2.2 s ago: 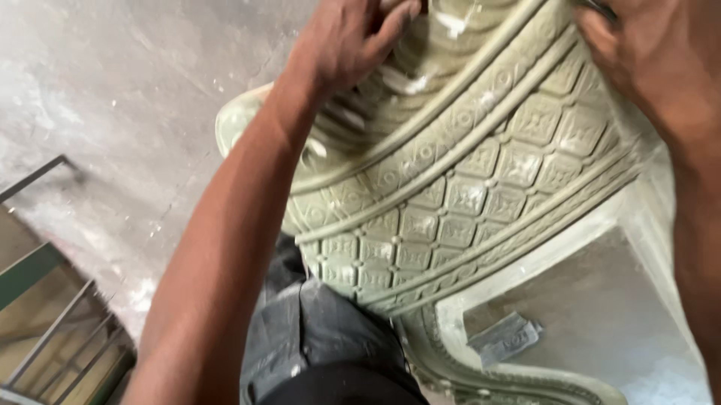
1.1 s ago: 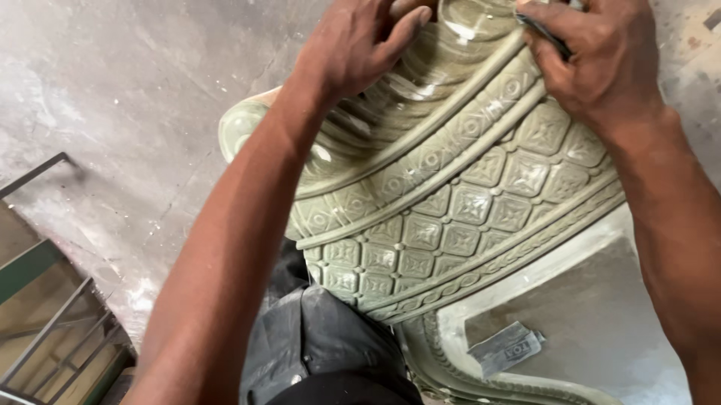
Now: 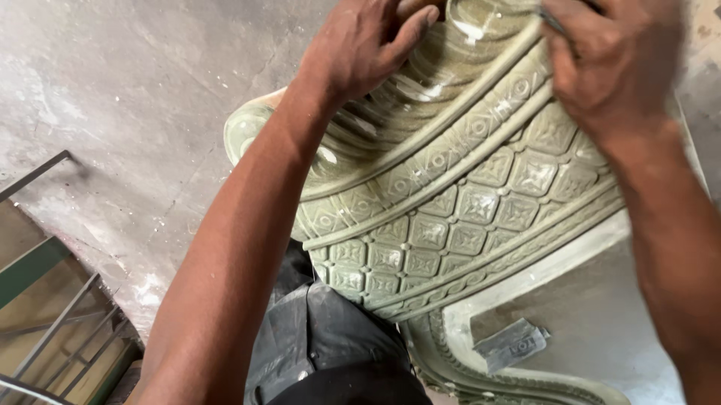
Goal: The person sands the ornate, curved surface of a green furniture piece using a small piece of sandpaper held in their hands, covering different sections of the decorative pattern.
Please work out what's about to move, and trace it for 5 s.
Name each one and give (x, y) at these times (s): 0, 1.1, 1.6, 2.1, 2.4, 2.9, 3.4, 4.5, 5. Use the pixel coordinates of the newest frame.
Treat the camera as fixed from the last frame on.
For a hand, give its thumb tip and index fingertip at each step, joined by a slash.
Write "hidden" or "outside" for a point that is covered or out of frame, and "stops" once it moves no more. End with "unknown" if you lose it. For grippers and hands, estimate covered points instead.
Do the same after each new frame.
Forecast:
dark folded sandpaper strip: (557, 27) (522, 45) (525, 44) (528, 42) (494, 45) (478, 53) (454, 42) (454, 46) (454, 60)
left hand: (427, 16)/(418, 0) (429, 20)/outside (418, 4)/(404, 12) (423, 19)/(423, 12) (426, 20)/(427, 15) (425, 16)/outside (406, 21)/(414, 10) (395, 51)/outside (380, 41)/outside
right hand: (563, 41)/(551, 28) (528, 51)/(523, 32) (549, 36)/(552, 19) (505, 59)/(506, 45) (492, 57)/(490, 31) (484, 55)/(469, 22) (465, 62)/(470, 27) (444, 76)/(474, 46) (442, 85)/(462, 51)

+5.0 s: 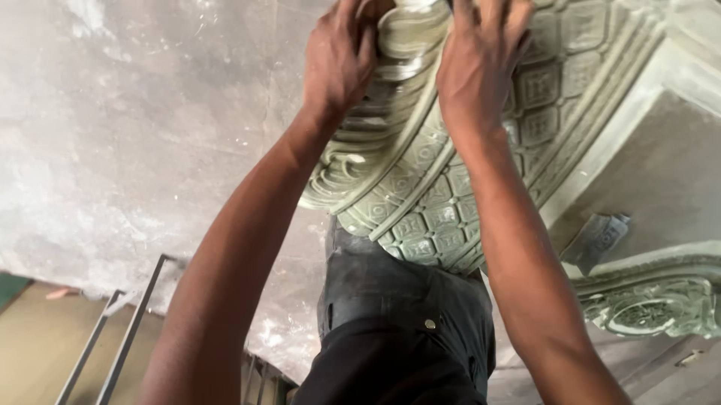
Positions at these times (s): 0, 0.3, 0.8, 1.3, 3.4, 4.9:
dark folded sandpaper strip: (446, 5) (449, 12) (454, 24) hidden outside outside
left hand: (372, 27)/outside (362, 28)/outside (366, 19)/(363, 1) (367, 27)/outside (372, 25)/outside (370, 23)/outside
right hand: (445, 33)/outside (423, 44)/(431, 7) (460, 22)/(446, 8) unknown

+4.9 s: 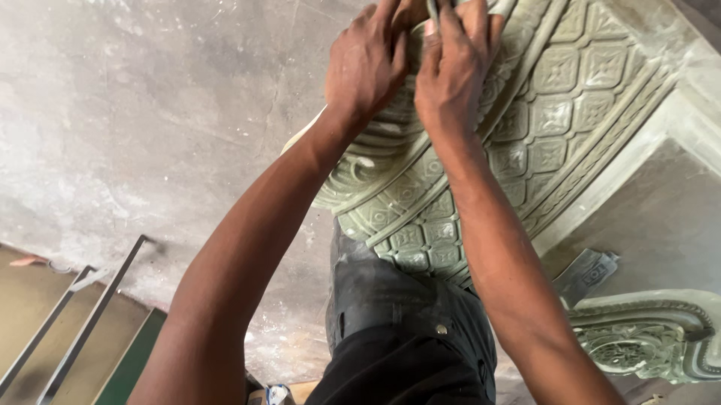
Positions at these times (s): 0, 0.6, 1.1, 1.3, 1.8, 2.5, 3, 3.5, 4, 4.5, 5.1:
dark folded sandpaper strip: (434, 11) (417, 12) (403, 12) (484, 79) (608, 112) stops
small gray printed sandpaper piece: (597, 272) (597, 272) (597, 272) (597, 272) (597, 272) (635, 234) (656, 90) outside outside outside outside
left hand: (398, 32)/outside (395, 30)/outside (384, 22)/outside (379, 16)/outside (461, 163)/(500, 140) (469, 241)/(495, 232) (414, 23)/outside (416, 26)/outside (421, 19)/outside stops
right hand: (431, 27)/outside (453, 11)/outside (407, 37)/(414, 36) (471, 103)/(478, 84) (592, 208)/(599, 197) (596, 214)/(623, 226) (612, 83)/(626, 67) outside outside outside outside

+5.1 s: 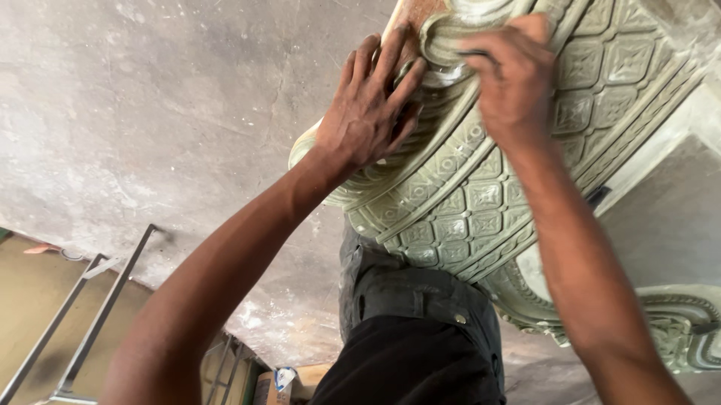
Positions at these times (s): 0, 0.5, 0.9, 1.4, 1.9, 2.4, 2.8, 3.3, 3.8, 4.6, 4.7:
small gray printed sandpaper piece: (475, 53) (437, 61) (444, 68) (479, 78) hidden hidden hidden hidden hidden hidden (454, 68)
left hand: (417, 109)/(421, 58) (412, 117)/(418, 58) (413, 108)/(404, 48) (406, 107)/(399, 39) (410, 104)/(402, 38) (411, 105)/(404, 40) (414, 104)/(411, 44) stops
right hand: (462, 44)/(451, 45) (450, 54)/(436, 62) (450, 62)/(439, 71) (485, 78)/(466, 81) (446, 67)/(433, 73) (453, 72)/(440, 69) (508, 47)/(486, 59) (533, 31)/(501, 45) (487, 59)/(463, 67) (517, 51)/(483, 47) (462, 70)/(451, 62)

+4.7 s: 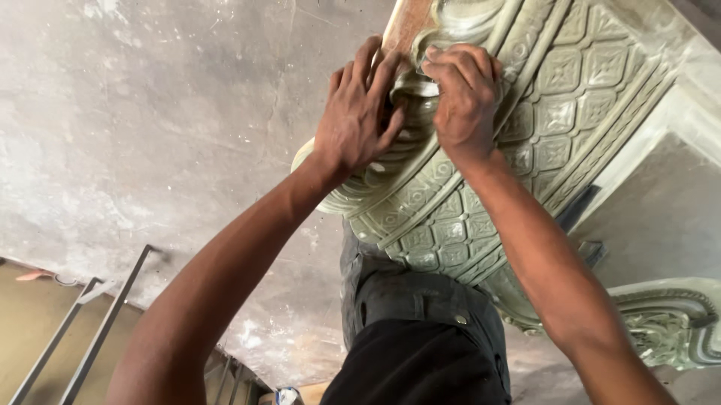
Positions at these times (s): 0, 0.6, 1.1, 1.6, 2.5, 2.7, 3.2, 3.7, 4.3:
small gray printed sandpaper piece: (431, 61) (487, 33) (485, 17) (471, 21) hidden hidden (487, 66) (472, 79) hidden
left hand: (402, 105)/(392, 47) (404, 101)/(395, 45) (404, 99)/(397, 44) (406, 96)/(398, 44) (406, 96)/(401, 44) (409, 95)/(406, 43) (403, 96)/(398, 49) (400, 100)/(396, 51) (368, 98)/(391, 79)
right hand: (444, 68)/(433, 62) (467, 54)/(460, 56) (474, 47)/(465, 39) (475, 39)/(460, 37) (491, 46)/(462, 39) (483, 42)/(457, 39) (488, 78)/(464, 67) (463, 88)/(467, 60) (481, 61)/(497, 31)

